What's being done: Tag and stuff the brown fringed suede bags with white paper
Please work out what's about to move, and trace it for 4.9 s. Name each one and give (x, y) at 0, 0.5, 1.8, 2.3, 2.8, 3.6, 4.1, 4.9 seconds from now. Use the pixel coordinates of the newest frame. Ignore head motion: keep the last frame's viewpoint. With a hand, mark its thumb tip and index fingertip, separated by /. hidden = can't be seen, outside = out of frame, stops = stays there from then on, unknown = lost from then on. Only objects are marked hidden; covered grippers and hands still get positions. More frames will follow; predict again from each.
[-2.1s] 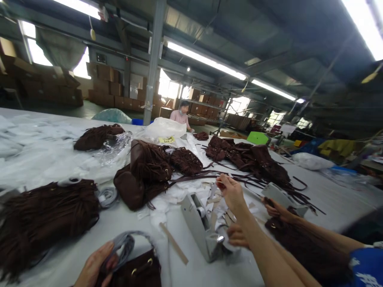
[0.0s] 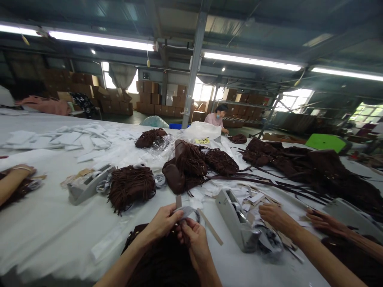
brown fringed suede bag: (165, 261) (165, 260) (166, 258) (167, 264) (165, 265) (164, 252) (167, 251) (170, 253)
coiled strap in plastic wrap: (187, 217) (181, 215) (180, 224) (180, 226) (180, 225) (180, 221) (182, 219) (186, 225)
white and brown paper strip: (179, 204) (180, 212) (182, 210) (186, 220) (185, 222) (180, 206) (181, 210) (184, 216)
left hand: (185, 211)/(184, 215) (181, 208)/(180, 213) (187, 217)/(188, 227) (182, 212)/(186, 222) stops
right hand: (180, 220)/(178, 221) (183, 229)/(186, 219) (189, 223)/(184, 214) (188, 225)/(185, 211) (186, 225)/(182, 216) (185, 217)/(181, 209) (184, 206)/(181, 209) (211, 217)/(206, 210)

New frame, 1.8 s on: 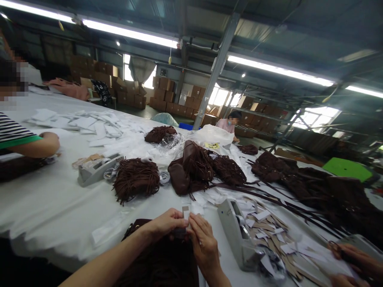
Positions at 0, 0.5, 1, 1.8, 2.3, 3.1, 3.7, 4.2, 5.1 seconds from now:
coiled strap in plastic wrap: (183, 227) (182, 229) (182, 228) (182, 224) (185, 222) (188, 229) (185, 231) (188, 230) (195, 229)
white and brown paper strip: (186, 213) (189, 225) (188, 226) (184, 209) (185, 213) (186, 219) (185, 222) (185, 222) (193, 221)
left hand: (191, 222)/(190, 232) (186, 215)/(188, 226) (187, 212)/(184, 225) (188, 220)/(188, 225) (185, 218)/(184, 223) (188, 218)/(186, 224) (187, 220)/(186, 225) (187, 220)/(186, 225) (193, 221)/(192, 225)
right hand: (192, 228)/(188, 218) (191, 230)/(189, 215) (189, 229)/(185, 219) (188, 221)/(185, 212) (188, 209)/(185, 212) (215, 226)/(210, 217) (254, 241)/(258, 252) unknown

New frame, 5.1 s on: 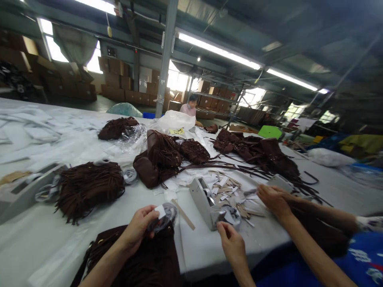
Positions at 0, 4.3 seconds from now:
brown fringed suede bag: (141, 259) outside
coiled strap in plastic wrap: (163, 218) (177, 196)
left hand: (160, 211)/(160, 215) outside
right hand: (216, 224)/(214, 228) (177, 191)/(180, 186)

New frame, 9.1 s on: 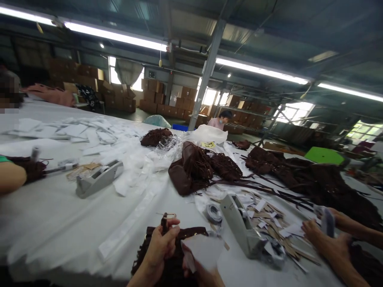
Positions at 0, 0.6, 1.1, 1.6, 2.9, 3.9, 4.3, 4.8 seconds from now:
brown fringed suede bag: (174, 259) (174, 272) (174, 279) (171, 281) (177, 264) (179, 270) (181, 270) (186, 267)
translucent plastic sleeve: hidden (179, 257) (175, 252) (178, 245) (196, 234) (191, 227) (188, 225) (192, 225)
left hand: (180, 226)/(179, 221) (183, 231)/(181, 230) (180, 226)/(179, 222) (183, 229)/(176, 237) (183, 215)/(181, 224) (188, 230)/(181, 243) (188, 226)/(185, 223) (190, 232)/(189, 224)

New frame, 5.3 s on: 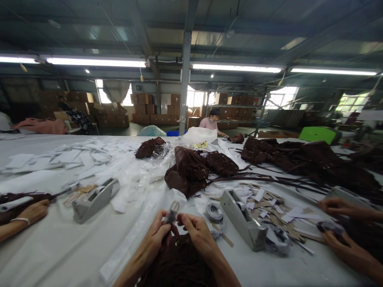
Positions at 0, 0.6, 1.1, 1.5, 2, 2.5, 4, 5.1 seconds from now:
brown fringed suede bag: (180, 265) (174, 262) (173, 265) (171, 267) (172, 266) (171, 268) (175, 268) (176, 258)
translucent plastic sleeve: (175, 207) (177, 214) (182, 204) (175, 203) (183, 197) (173, 203) (160, 218) (176, 220)
left hand: (173, 221)/(173, 220) (170, 225)/(171, 215) (168, 223)/(168, 212) (169, 219)/(168, 206) (167, 219)/(167, 216) (161, 225)/(161, 234) (156, 239)/(155, 227) (156, 244)/(159, 240)
right hand: (181, 217)/(175, 223) (178, 217)/(176, 225) (170, 227)/(169, 242) (168, 222)/(168, 227) (168, 222)/(165, 223) (160, 223)/(159, 231) (156, 235)/(157, 245) (183, 198)/(187, 199)

